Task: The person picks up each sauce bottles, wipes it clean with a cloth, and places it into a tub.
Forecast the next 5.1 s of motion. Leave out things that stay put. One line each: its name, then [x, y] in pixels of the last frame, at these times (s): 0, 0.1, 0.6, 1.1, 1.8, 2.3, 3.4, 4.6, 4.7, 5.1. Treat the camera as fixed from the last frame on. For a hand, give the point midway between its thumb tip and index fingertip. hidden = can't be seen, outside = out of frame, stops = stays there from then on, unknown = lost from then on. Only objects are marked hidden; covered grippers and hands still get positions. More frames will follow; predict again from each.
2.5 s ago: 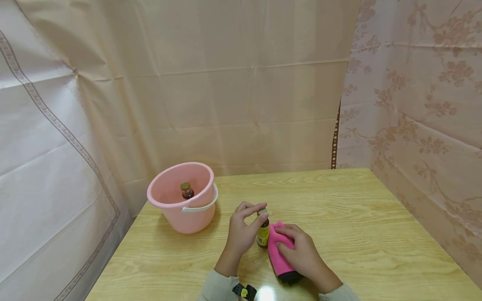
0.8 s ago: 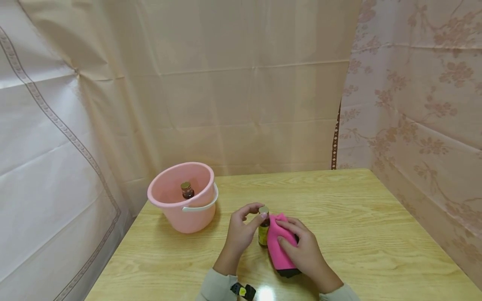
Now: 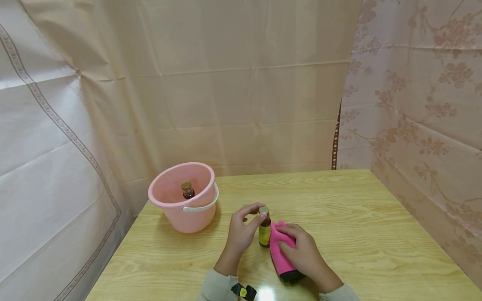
pink cloth with dark edge: [282, 251] [283, 250] [282, 244] [282, 244] [283, 251] [283, 251] [281, 240] [283, 251] stops

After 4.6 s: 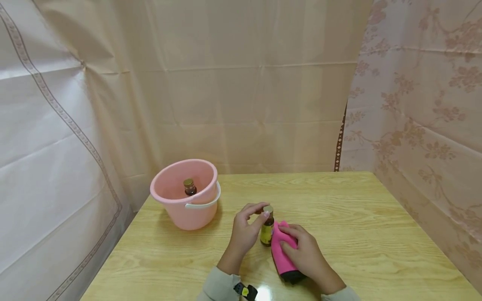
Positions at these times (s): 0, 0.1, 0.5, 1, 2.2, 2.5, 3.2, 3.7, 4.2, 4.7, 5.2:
pink cloth with dark edge: [284, 251] [284, 251] [284, 249] [283, 243] [283, 247] [283, 250] [284, 252] [283, 247] [282, 240] [282, 245] [282, 251]

